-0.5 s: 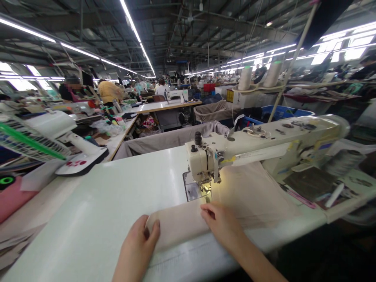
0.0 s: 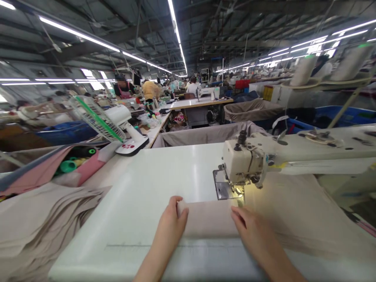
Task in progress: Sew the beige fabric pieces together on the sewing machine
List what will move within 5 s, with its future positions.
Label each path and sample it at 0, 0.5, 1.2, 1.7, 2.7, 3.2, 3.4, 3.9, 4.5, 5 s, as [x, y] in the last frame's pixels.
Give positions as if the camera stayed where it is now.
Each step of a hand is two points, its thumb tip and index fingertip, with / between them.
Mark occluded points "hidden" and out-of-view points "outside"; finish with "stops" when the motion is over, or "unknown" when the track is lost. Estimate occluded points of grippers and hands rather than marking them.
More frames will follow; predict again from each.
beige fabric piece: [209, 219] [211, 219] [221, 201] [223, 195] [228, 189] [221, 180] [220, 174] [210, 173] [204, 207] [203, 189]
left hand: [184, 208]/[182, 201] [183, 208]/[182, 198] [219, 195]/[216, 183] [227, 186]/[230, 175] [232, 196]/[233, 198] [236, 205]/[240, 204] [233, 196]/[238, 196] [233, 202]/[232, 199] [236, 223]/[244, 217] [234, 200]/[237, 200]
right hand: [234, 214]/[229, 213] [234, 214]/[230, 213] [237, 220]/[232, 214] [237, 217]/[235, 209] [241, 215]/[237, 207] [240, 208]/[234, 199] [239, 204]/[234, 197] [242, 214]/[236, 205] [248, 222]/[240, 217] [238, 203]/[236, 199]

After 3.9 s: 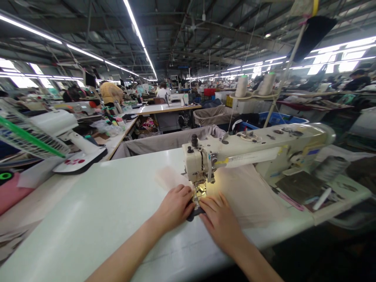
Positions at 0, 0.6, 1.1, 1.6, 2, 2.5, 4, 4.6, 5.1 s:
beige fabric piece: [173, 180] [166, 216] [166, 198] [163, 192] [163, 192] [179, 208] [166, 209] [170, 205] [169, 187]
left hand: [194, 204]/[194, 201] [196, 223]/[204, 216] [194, 202]/[199, 201] [193, 195]/[198, 193] [192, 192]/[197, 193] [160, 203]/[157, 203] [198, 210]/[202, 200] [199, 221]/[203, 218] [195, 199]/[198, 199]
right hand: [202, 213]/[197, 206] [206, 220]/[201, 216] [199, 204]/[197, 200] [201, 213]/[198, 206] [202, 213]/[198, 208] [217, 218]/[204, 211] [211, 216]/[200, 218] [210, 216]/[197, 213] [204, 202]/[196, 202]

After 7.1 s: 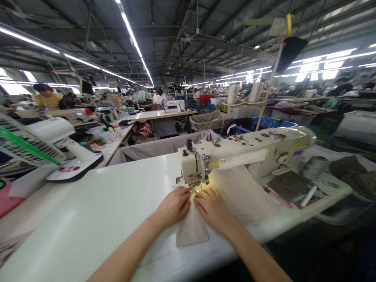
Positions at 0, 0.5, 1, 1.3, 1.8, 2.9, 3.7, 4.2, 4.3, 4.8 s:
beige fabric piece: [192, 219] [187, 201] [169, 156] hidden hidden hidden hidden hidden hidden hidden
beige fabric piece: [236, 193] [236, 193] [233, 195] [227, 203] [221, 210] [174, 230] [174, 230] [166, 239] [166, 238] [171, 234]
left hand: [190, 203]/[195, 202] [191, 228]/[198, 214] [187, 208]/[188, 209] [212, 220]/[219, 211] [202, 233]/[213, 225] [150, 236]/[148, 242] [152, 234]/[149, 242] [143, 236]/[138, 245] [144, 235]/[138, 244] [150, 236]/[159, 231]
right hand: [196, 205]/[194, 205] [217, 205]/[210, 204] [225, 215]/[221, 215] [226, 212]/[222, 215] [219, 254]/[213, 233] [201, 230]/[197, 226] [200, 226]/[196, 225] [198, 229]/[197, 229] [198, 229]/[197, 229] [199, 228]/[194, 228]

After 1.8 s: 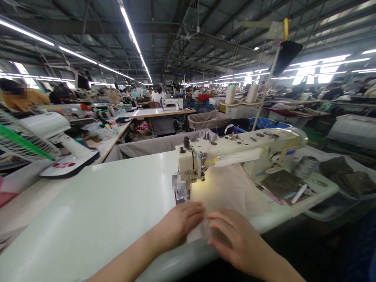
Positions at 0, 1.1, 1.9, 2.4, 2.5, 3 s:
beige fabric piece: [214, 204] [170, 225] [170, 225] [164, 232] [164, 232] [168, 228]
left hand: [196, 227]/[207, 220] [147, 231]/[144, 237] [148, 228]/[145, 237] [139, 231]/[134, 239] [140, 230]/[135, 238] [146, 230]/[155, 226]
right hand: [212, 245]/[207, 226] [196, 225]/[193, 221] [195, 221]/[191, 220] [193, 224]/[192, 224] [193, 223]/[192, 224] [194, 223]/[189, 223]

